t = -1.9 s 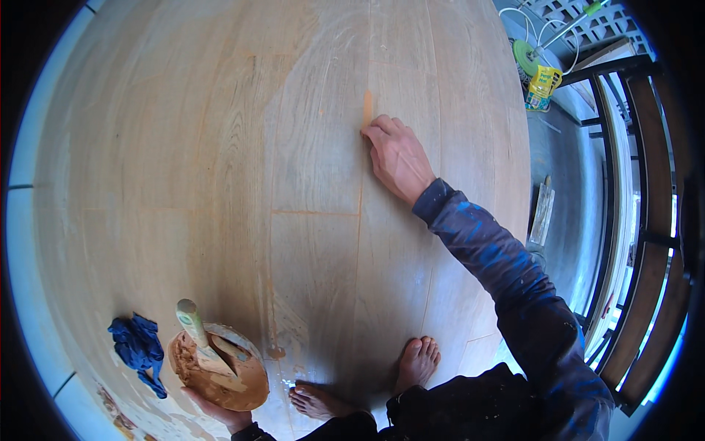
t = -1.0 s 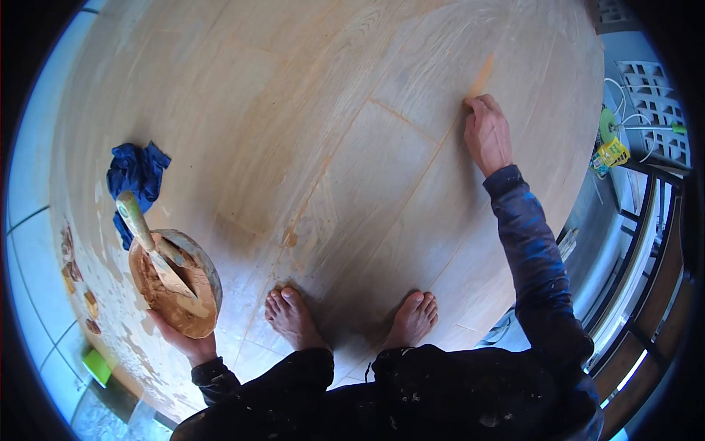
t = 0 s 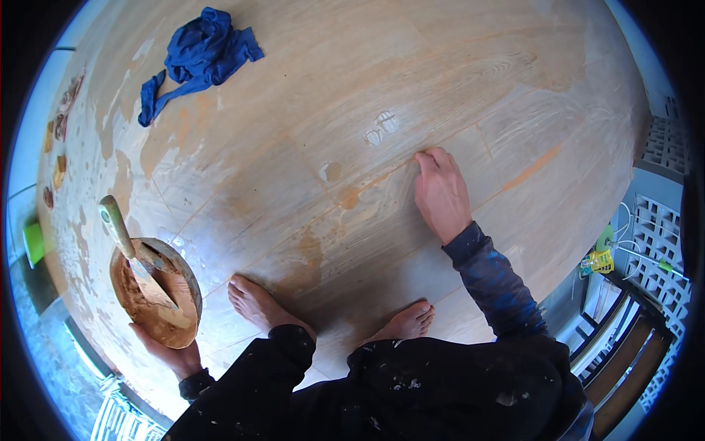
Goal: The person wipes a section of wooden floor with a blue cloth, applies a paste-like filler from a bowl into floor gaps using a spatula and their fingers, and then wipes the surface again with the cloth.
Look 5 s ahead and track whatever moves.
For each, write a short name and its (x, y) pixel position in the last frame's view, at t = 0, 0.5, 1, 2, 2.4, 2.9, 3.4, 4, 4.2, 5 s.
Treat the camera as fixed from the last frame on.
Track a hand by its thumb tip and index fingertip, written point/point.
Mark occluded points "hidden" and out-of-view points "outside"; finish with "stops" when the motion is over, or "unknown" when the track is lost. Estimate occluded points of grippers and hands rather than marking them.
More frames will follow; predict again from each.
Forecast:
bowl of orange filler with spatula: (155, 292) (159, 287) (162, 265) (178, 291) (178, 291) (180, 286) (179, 286) (178, 286) (176, 283) hidden
left hand: (128, 324)/(137, 299) (135, 317)/(144, 295) (119, 299)/(135, 263) (106, 297)/(138, 262) stops
right hand: (421, 171)/(418, 161) (349, 222)/(345, 214) (465, 276)/(463, 264) (502, 288)/(502, 280) (478, 319)/(484, 303) (408, 368)/(422, 351) (434, 351)/(455, 331) (436, 352)/(450, 336) (410, 370)/(423, 355) (479, 330)/(502, 318)

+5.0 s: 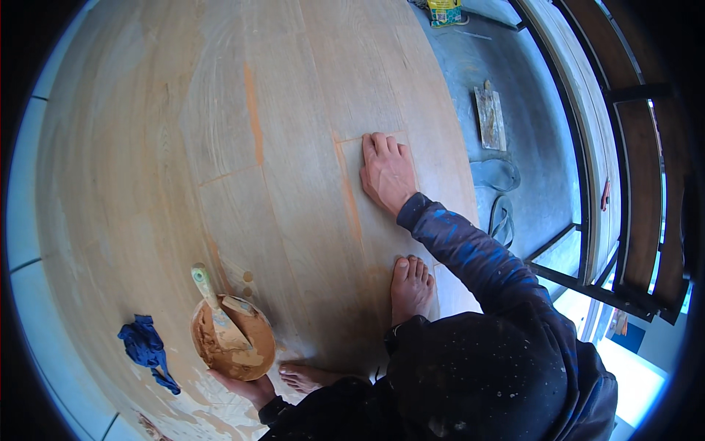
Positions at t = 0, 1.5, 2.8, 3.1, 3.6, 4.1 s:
bowl of orange filler with spatula: hidden (230, 321) (221, 405) outside (251, 416) outside
right hand: (369, 163)/(369, 140) (363, 236)/(355, 222) (378, 301)/(372, 294) (388, 320)/(374, 308) (410, 355)/(402, 345) (316, 321)/(291, 321)

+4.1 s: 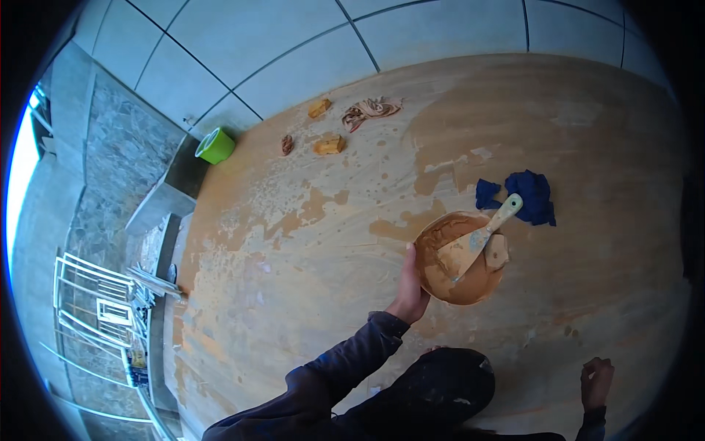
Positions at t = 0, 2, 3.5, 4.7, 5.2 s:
bowl of orange filler with spatula: (459, 258) (217, 195) (194, 160) (328, 374) (398, 328)
left hand: (409, 242)/(436, 240) (185, 129)/(184, 126) (197, 113)/(213, 137) (383, 256)/(380, 314) (509, 215)/(462, 278)
right hand: (581, 380)/(584, 364) (194, 107)/(200, 112) (154, 141)/(161, 137) (282, 335)/(304, 352) (435, 324)/(497, 367)

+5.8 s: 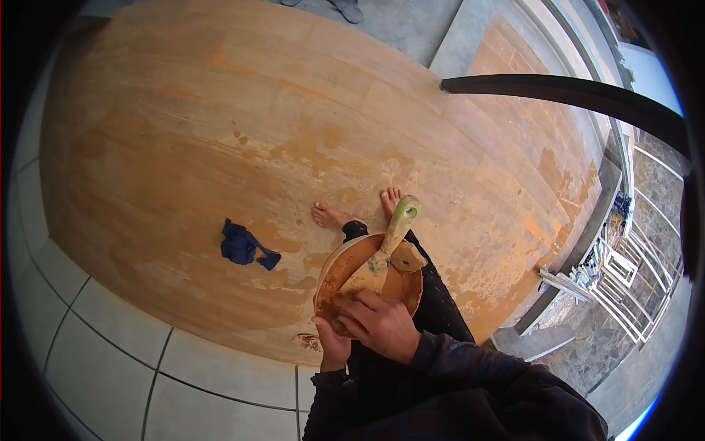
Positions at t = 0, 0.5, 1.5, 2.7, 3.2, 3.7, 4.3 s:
bowl of orange filler with spatula: (368, 286) (376, 281) (291, 241) (230, 121) (229, 148) (200, 152) (232, 148)
left hand: (307, 319)/(331, 288) (317, 319)/(345, 286) (245, 289)/(270, 253) (176, 177)/(220, 155) (186, 204)/(222, 181) (174, 180)/(194, 166) (209, 174)/(223, 160)
right hand: (344, 323)/(339, 300) (340, 320)/(336, 306) (275, 275)/(282, 263) (204, 124)/(208, 121) (208, 150)/(208, 148) (196, 136)/(198, 130) (219, 142)/(222, 142)

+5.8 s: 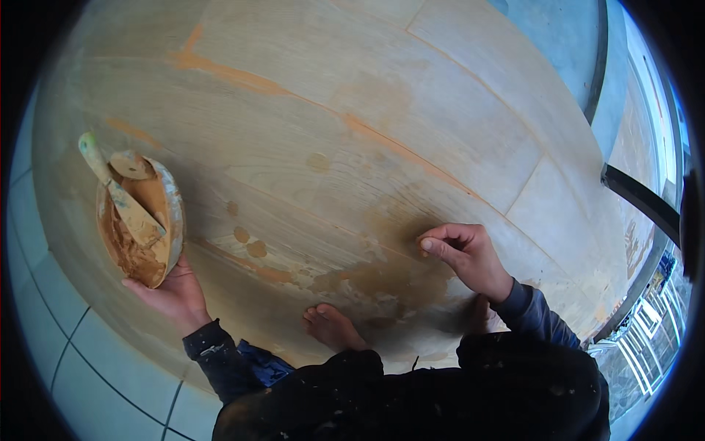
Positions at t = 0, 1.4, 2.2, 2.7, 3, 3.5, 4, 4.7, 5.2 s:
bowl of orange filler with spatula: (140, 220) (288, 215) (341, 215) (307, 201) (293, 184) (294, 166) (313, 183) (518, 281) (529, 298)
left hand: (123, 280)/(130, 246) (264, 282)/(273, 231) (306, 279)/(326, 220) (282, 269)/(298, 210) (270, 253)/(284, 199) (272, 236)/(285, 183) (279, 250)/(300, 190) (419, 258)/(451, 207) (309, 340)/(308, 300)
right hand: (425, 244)/(419, 244) (483, 304)/(475, 272) (470, 347)/(484, 318) (519, 336)/(522, 316) (543, 315)/(551, 298) (536, 303)/(547, 289) (540, 306)/(549, 290) (500, 310)/(504, 309) (514, 289)/(514, 287)

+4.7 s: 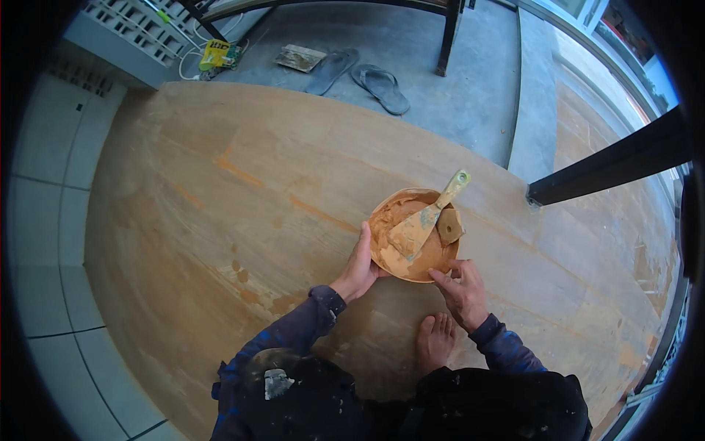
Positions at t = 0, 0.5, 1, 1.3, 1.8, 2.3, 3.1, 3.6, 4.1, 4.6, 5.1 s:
bowl of orange filler with spatula: (414, 235) (419, 238) (453, 235) (383, 269) hidden hidden hidden hidden (369, 255) hidden hidden
blue cloth: hidden (194, 387) (199, 391) (199, 389) (220, 382) (206, 415) (166, 421) (191, 375) (217, 354) (169, 287) (206, 306)
left hand: (362, 222)/(391, 225) (317, 276)/(322, 266) (229, 395)/(214, 396) (231, 394)/(217, 396) (273, 371)/(258, 367) (235, 403)/(229, 388) (242, 431)/(226, 428) outside (295, 396)/(270, 380) (223, 309)/(200, 296) (280, 358)/(268, 336)
right hand: (440, 289)/(430, 272) (454, 280)/(450, 275) (499, 282)/(501, 278) (440, 286)/(438, 278) (253, 358)/(241, 337) (232, 368)/(240, 367) (184, 363)/(166, 362) (241, 351)/(230, 337) (235, 371)/(215, 353) (188, 292)/(174, 271) (242, 313)/(219, 297)

